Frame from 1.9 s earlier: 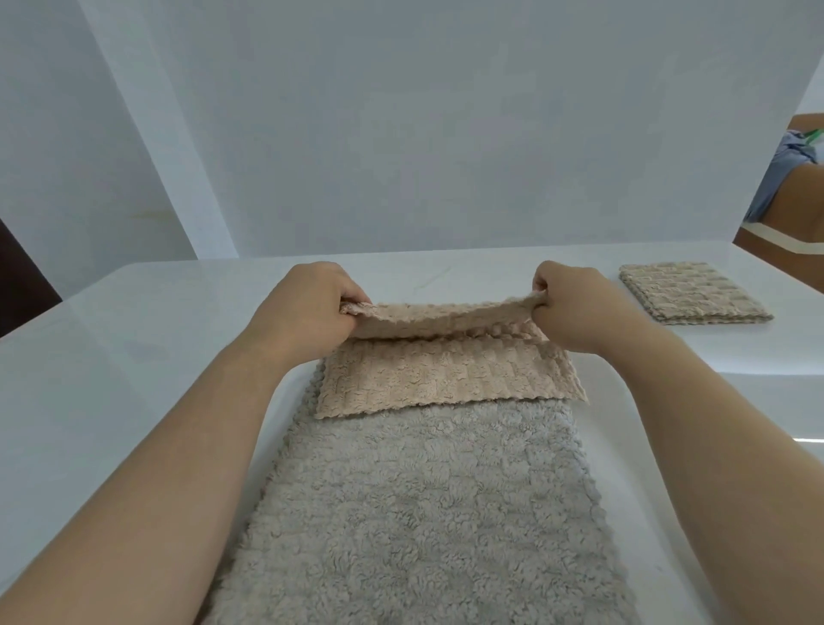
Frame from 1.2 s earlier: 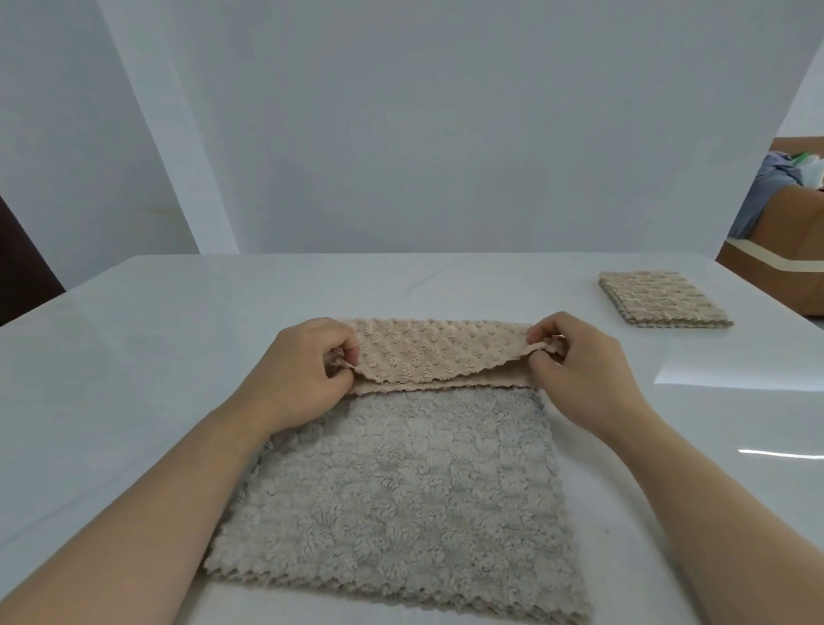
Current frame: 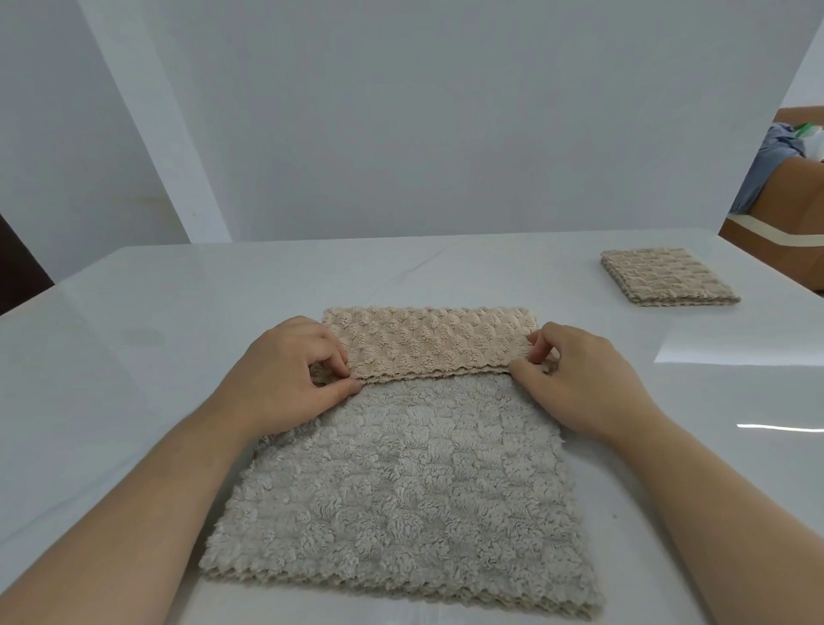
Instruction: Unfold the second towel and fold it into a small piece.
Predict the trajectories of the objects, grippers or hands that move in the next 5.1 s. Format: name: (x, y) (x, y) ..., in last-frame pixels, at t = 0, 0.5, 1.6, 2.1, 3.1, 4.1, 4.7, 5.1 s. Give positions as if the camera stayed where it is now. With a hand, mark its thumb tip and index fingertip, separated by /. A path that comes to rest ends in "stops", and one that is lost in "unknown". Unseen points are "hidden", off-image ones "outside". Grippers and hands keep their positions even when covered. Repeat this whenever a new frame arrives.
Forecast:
beige textured towel: (433, 341) (431, 341) (433, 263) (434, 294) (424, 324) (433, 332) (428, 317) (431, 294)
left hand: (360, 389)/(347, 381) (355, 372)/(363, 350) (324, 219)/(322, 237) (343, 253)/(337, 264) (350, 309)/(349, 287) (350, 311)/(336, 298) (346, 266)/(341, 261) (337, 240)/(330, 211)
right hand: (517, 362)/(536, 367) (508, 353)/(516, 344) (540, 221)/(539, 234) (541, 232)/(530, 262) (531, 311)/(507, 278) (520, 289)/(535, 314) (510, 247)/(513, 266) (535, 241)/(533, 241)

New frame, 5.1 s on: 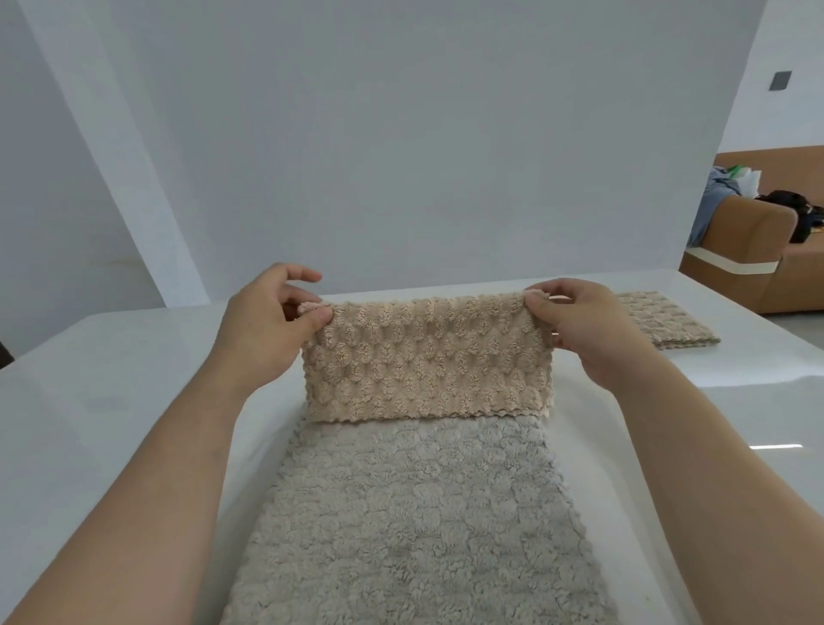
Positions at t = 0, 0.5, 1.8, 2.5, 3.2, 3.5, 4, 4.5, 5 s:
beige textured towel: (427, 358) (426, 330) (430, 362) (421, 375) (428, 386) (446, 347) (449, 351) (397, 347) (386, 353)
left hand: (329, 310)/(320, 281) (303, 291)/(305, 294) (350, 290)/(335, 269) (400, 290)/(397, 248) (422, 298)/(426, 259) (408, 327)/(421, 289) (448, 299)/(435, 308) (392, 277)/(386, 289) (371, 275)/(370, 285)
right hand: (525, 299)/(523, 299) (543, 291)/(536, 290) (531, 312)/(510, 322) (440, 317)/(431, 313) (437, 315)/(435, 294) (464, 291)/(469, 279) (459, 290)/(468, 282) (425, 326)/(450, 337) (437, 336)/(429, 348)

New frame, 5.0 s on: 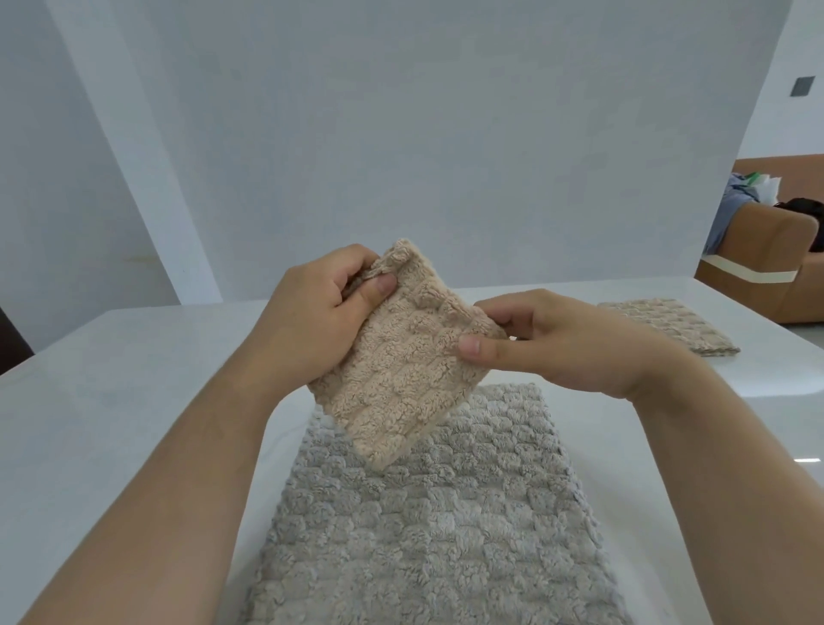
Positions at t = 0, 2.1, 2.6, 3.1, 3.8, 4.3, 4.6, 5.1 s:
beige textured towel: (404, 356) (411, 315) (418, 339) (563, 356) (741, 438) outside outside outside
right hand: (457, 340)/(447, 351) (477, 361)/(471, 339) (460, 411)/(466, 349) (610, 320)/(556, 359) (811, 417)/(745, 370) outside/(817, 420) outside outside

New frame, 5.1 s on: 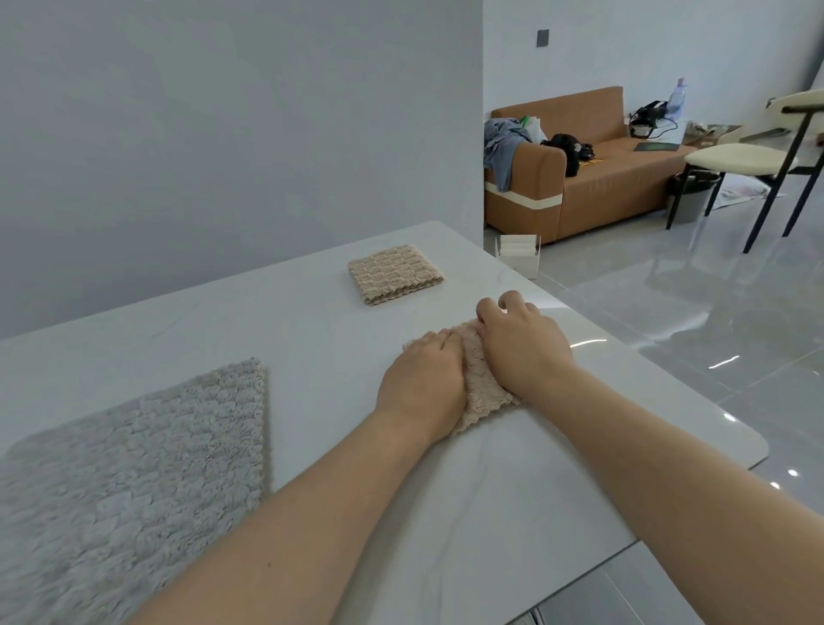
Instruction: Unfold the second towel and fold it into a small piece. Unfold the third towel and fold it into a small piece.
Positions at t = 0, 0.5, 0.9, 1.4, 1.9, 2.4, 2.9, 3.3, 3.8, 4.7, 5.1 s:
beige textured towel: (476, 378) (478, 374) (431, 365) stops
gray textured towel: (133, 483) (133, 483) (133, 483) (133, 483) (128, 529) (55, 534) (41, 546) (49, 539) (30, 540) (66, 471) (93, 423)
left hand: (450, 353)/(458, 338) (453, 353)/(442, 327) (304, 358)/(315, 366) (111, 404)/(142, 378) (97, 415)/(121, 400) (71, 400)/(58, 408) (58, 489)/(63, 455) (62, 498)/(52, 483) (49, 457)/(93, 428) (53, 493)/(101, 423) (84, 409)/(76, 384)
right hand: (488, 325)/(490, 319) (490, 328)/(485, 335) (397, 313)/(393, 313) (226, 378)/(235, 386) (201, 377)/(212, 384) (138, 366)/(137, 376) (98, 465)/(146, 418) (90, 460)/(139, 436) (89, 486)/(122, 462) (100, 439)/(145, 388) (152, 377)/(180, 349)

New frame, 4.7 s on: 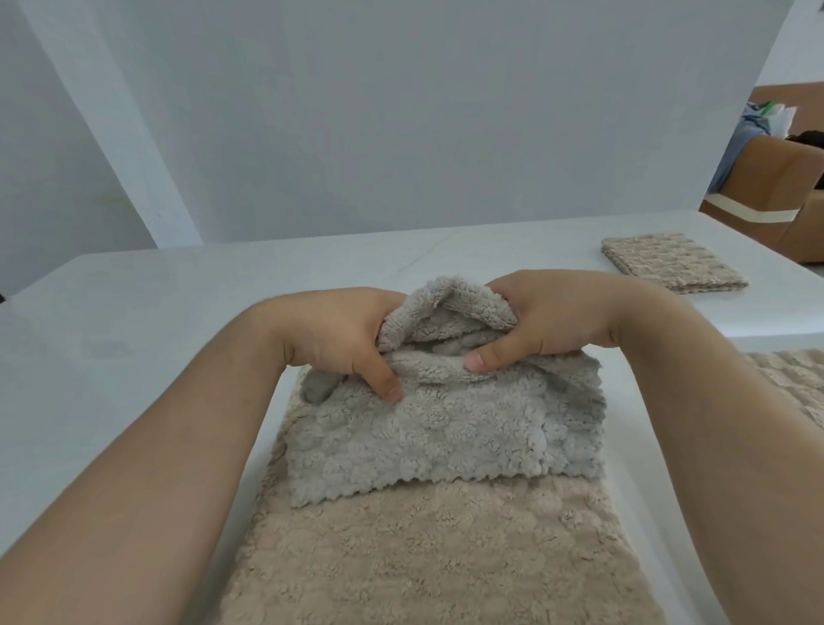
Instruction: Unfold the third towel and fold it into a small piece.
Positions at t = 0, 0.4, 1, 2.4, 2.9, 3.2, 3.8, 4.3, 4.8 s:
gray textured towel: (447, 393) (456, 350) (445, 342) (445, 330) (445, 329) (447, 343) (459, 363) stops
left hand: (403, 406)/(432, 349) (408, 329)/(405, 302) (372, 311)/(380, 282) (378, 285)/(367, 272) (346, 255)/(352, 251) (352, 283)/(366, 273) (347, 381)/(347, 378) (363, 397)/(358, 387) (363, 408)/(358, 400)
right hand: (461, 368)/(462, 324) (476, 316)/(495, 293) (474, 316)/(492, 292) (499, 284)/(542, 266) (541, 269)/(546, 258) (554, 283)/(543, 272) (563, 383)/(558, 379) (535, 360)/(557, 375) (541, 368)/(558, 378)

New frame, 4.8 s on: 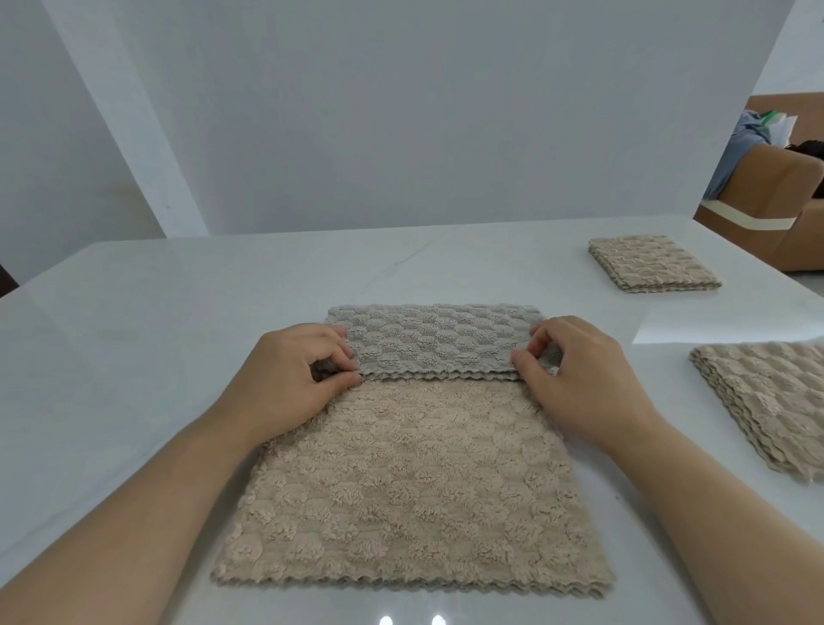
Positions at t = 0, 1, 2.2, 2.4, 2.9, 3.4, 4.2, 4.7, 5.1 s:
gray textured towel: (435, 340) (435, 340) (435, 345) (435, 336) (440, 312) (422, 278) (419, 287) (422, 288) (412, 286)
left hand: (355, 385)/(351, 376) (421, 323)/(423, 321) (363, 304)/(349, 316) (363, 281)/(350, 281) (350, 248)/(346, 236) (350, 219)/(368, 215) (403, 214)/(406, 186) (407, 188)/(416, 177) (410, 212)/(412, 174)
right hand: (518, 352)/(532, 361) (436, 324)/(439, 316) (523, 312)/(519, 319) (521, 289)/(516, 290) (540, 275)/(528, 276) (513, 251)/(460, 241) (434, 227)/(448, 240) (429, 229)/(445, 227) (421, 230)/(452, 239)

